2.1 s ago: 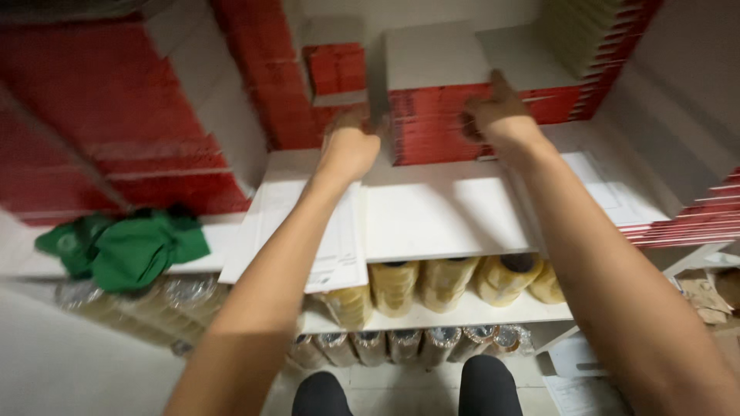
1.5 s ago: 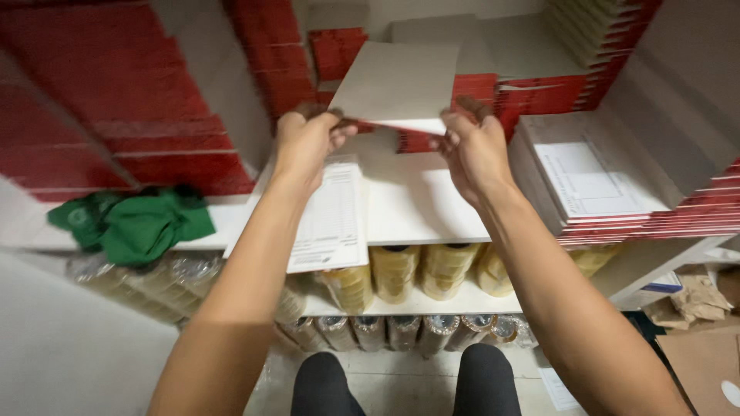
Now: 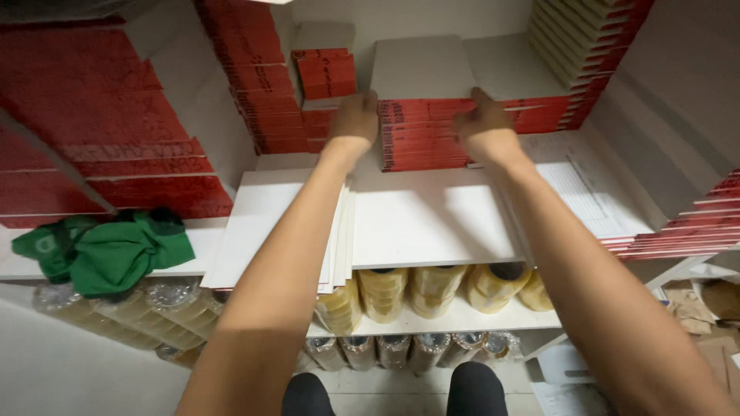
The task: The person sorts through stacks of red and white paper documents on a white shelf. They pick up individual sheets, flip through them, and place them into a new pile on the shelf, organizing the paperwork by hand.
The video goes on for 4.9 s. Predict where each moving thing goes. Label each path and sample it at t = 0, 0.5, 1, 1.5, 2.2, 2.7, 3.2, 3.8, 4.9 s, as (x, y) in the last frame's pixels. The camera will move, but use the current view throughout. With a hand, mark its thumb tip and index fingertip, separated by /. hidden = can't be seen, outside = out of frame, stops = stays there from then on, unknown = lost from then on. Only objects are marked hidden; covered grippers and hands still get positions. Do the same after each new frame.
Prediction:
white pad with red binding: (423, 69) (357, 132) (271, 242) (250, 231) (250, 231) hidden hidden hidden hidden
white pad with red binding: hidden (423, 72) (423, 72) (423, 72) (384, 111) (266, 239) (251, 231) (251, 231) hidden
white pad with red binding: hidden hidden hidden hidden (420, 73) (420, 73) (420, 73) (430, 70) (250, 247)
left hand: (377, 95)/(380, 109) (305, 156)/(293, 145) (203, 286)/(188, 280) (386, 126)/(377, 136) (329, 130)/(320, 125) (206, 296)/(199, 293) (356, 153)/(342, 154) (388, 99)/(378, 105) (217, 274)/(207, 268)
right hand: (454, 120)/(468, 97) (405, 166)/(416, 149) (324, 254)/(330, 227) (464, 125)/(472, 105) (429, 131)/(427, 133) (308, 245)/(314, 230) (449, 131)/(476, 101) (455, 132)/(453, 102) (322, 228)/(328, 206)

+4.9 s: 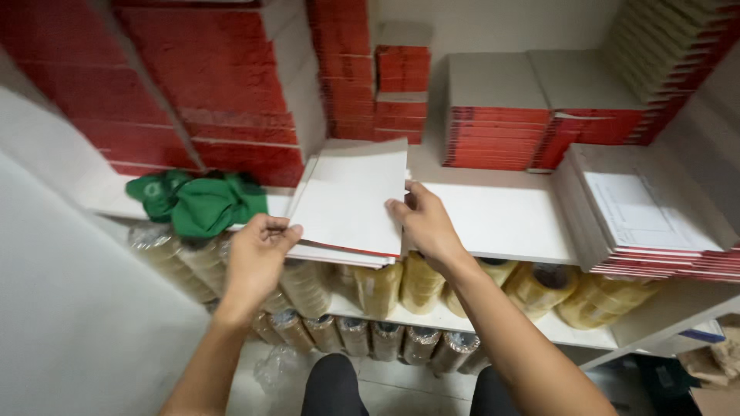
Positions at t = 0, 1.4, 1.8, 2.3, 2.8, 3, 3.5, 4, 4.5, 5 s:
white pad with red binding: (353, 199) (384, 174) (384, 174) (384, 174) hidden hidden hidden hidden hidden hidden
white pad with red binding: (495, 80) (500, 78) (503, 67) (462, 131) (350, 203) (360, 191) stops
white pad with red binding: hidden hidden (502, 85) (502, 85) (502, 85) (502, 85) (502, 85) (514, 75) (508, 79) (370, 163)
left hand: (299, 231)/(288, 225) (471, 105)/(463, 104) (466, 65)/(468, 72) (412, 137)/(413, 118) (294, 225)/(285, 204) (325, 192)/(308, 174) (470, 120)/(463, 99) (474, 81)/(466, 90) (476, 78)/(475, 63) (324, 182)/(317, 162)
right hand: (392, 203)/(396, 186) (501, 185)/(497, 177) (502, 185)/(495, 180) (508, 141)/(474, 147) (393, 160)/(408, 151) (454, 174)/(475, 158) (479, 188)/(484, 173) (478, 187)/(471, 181) (487, 174)/(476, 181) (412, 154)/(416, 144)

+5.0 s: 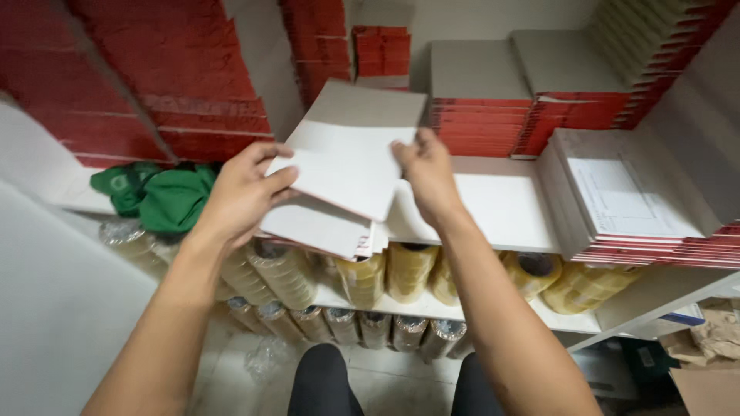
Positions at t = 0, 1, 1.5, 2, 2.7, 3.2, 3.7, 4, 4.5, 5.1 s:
white pad with red binding: (350, 148) (320, 163) (320, 163) (320, 163) hidden hidden hidden hidden hidden hidden
white pad with red binding: (478, 70) (478, 70) (515, 54) (436, 103) (338, 156) (338, 156) (338, 156) (338, 156) (338, 156) hidden
white pad with red binding: hidden hidden (506, 70) (506, 70) (506, 70) (506, 70) (513, 51) (507, 62) (375, 127) (335, 182)
left hand: (302, 169)/(295, 147) (467, 96)/(454, 88) (481, 45)/(472, 61) (392, 117)/(386, 107) (284, 171)/(262, 166) (468, 101)/(464, 82) (470, 63)/(467, 63) (461, 59)/(467, 57) (317, 162)/(334, 149) (330, 169)/(327, 153)
right hand: (396, 139)/(402, 128) (502, 169)/(499, 153) (500, 168)/(499, 149) (466, 145)/(452, 138) (460, 170)/(459, 143) (493, 177)/(490, 166) (491, 173)/(486, 166) (494, 158)/(482, 169) (415, 148)/(417, 131) (464, 166)/(466, 147)

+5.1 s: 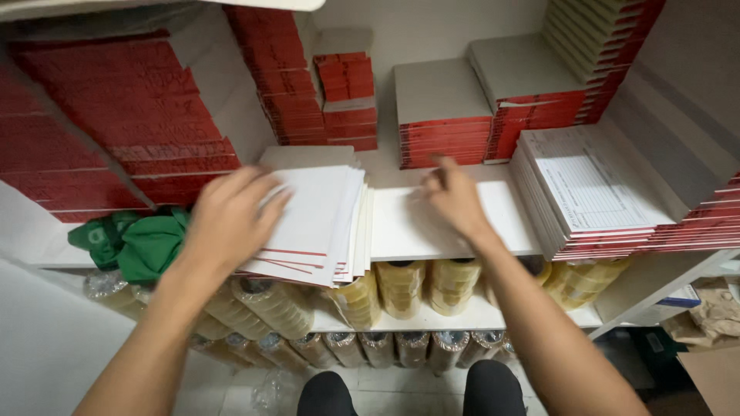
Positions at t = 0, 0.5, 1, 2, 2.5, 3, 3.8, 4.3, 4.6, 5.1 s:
white pad with red binding: (298, 210) (282, 188) (282, 188) (282, 188) hidden hidden hidden hidden hidden hidden
white pad with red binding: (441, 91) (441, 91) (468, 66) (315, 179) (300, 205) (320, 184) (320, 184) (320, 184) (320, 184) hidden
white pad with red binding: hidden hidden (452, 97) (452, 97) (452, 97) (452, 97) (458, 78) (407, 113) (301, 183) (271, 197)
left hand: (290, 199)/(286, 183) (427, 125)/(424, 113) (416, 95)/(429, 86) (245, 206)/(265, 183) (269, 257)/(264, 223) (414, 133)/(410, 120) (428, 79)/(429, 81) (376, 99)/(372, 75) (252, 199)/(243, 187) (258, 208)/(247, 207)
right hand: (428, 178)/(428, 159) (470, 182)/(467, 168) (471, 182)/(466, 172) (360, 180)/(353, 174) (401, 203)/(394, 188) (461, 194)/(454, 184) (468, 185)/(456, 180) (458, 155)/(420, 164) (342, 196)/(343, 197) (431, 182)/(417, 182)

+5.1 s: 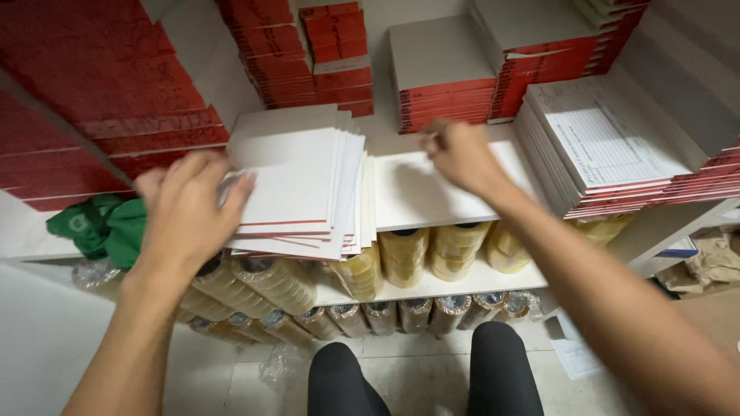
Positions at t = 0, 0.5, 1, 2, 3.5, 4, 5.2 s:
white pad with red binding: (439, 53) (430, 50) (427, 32) (268, 85) (254, 172) stops
white pad with red binding: hidden hidden (421, 49) (421, 49) (421, 49) (419, 35) (313, 105)
left hand: (252, 178)/(239, 179) (390, 114)/(381, 111) (391, 99)/(396, 92) (232, 47)/(250, 51) (403, 99)/(398, 82) (402, 98)/(396, 89) (288, 71)/(291, 62)
right hand: (434, 142)/(419, 142) (451, 80)/(450, 74) (458, 43)/(449, 41) (309, 128)/(282, 103) (434, 95)/(430, 75) (433, 86)/(430, 68) (332, 168)/(320, 133)

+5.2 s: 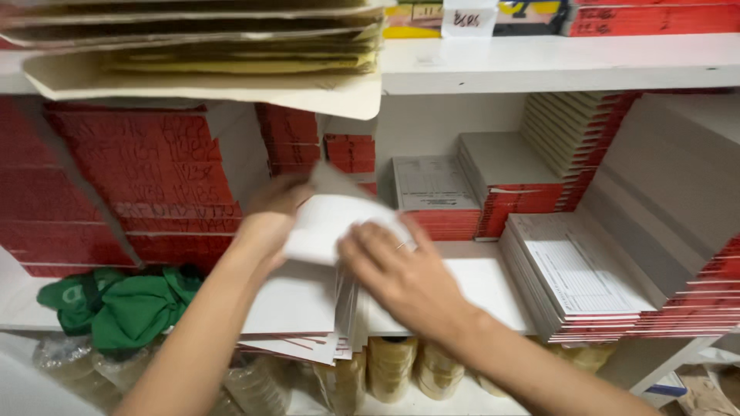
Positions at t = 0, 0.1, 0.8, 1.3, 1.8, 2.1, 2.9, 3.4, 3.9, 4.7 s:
white pad with red binding: (338, 220) (308, 247) (261, 261) (261, 261) (261, 261) (261, 261) hidden hidden hidden hidden
printed form pad with red binding: (434, 183) (434, 183) (434, 183) (437, 177) (442, 167) (434, 171) (274, 286) (282, 284) stops
white pad with red binding: hidden hidden hidden hidden (437, 196) (437, 196) (437, 196) (437, 196) (444, 182) (458, 175)
left hand: (320, 188)/(323, 180) (278, 219)/(274, 232) (377, 228)/(370, 214) (397, 237)/(400, 231) (407, 184)/(402, 197) (396, 161)/(405, 179) (221, 296)/(221, 260) (351, 248)/(348, 226) (434, 228)/(414, 217) (419, 194)/(408, 204)
right hand: (349, 278)/(343, 246) (326, 300)/(330, 261) (448, 217)/(443, 201) (454, 207)/(449, 212) (460, 201)/(450, 187) (456, 203)/(443, 188) (382, 274)/(381, 275) (449, 213)/(447, 215) (455, 209)/(449, 199) (459, 221)/(444, 207)

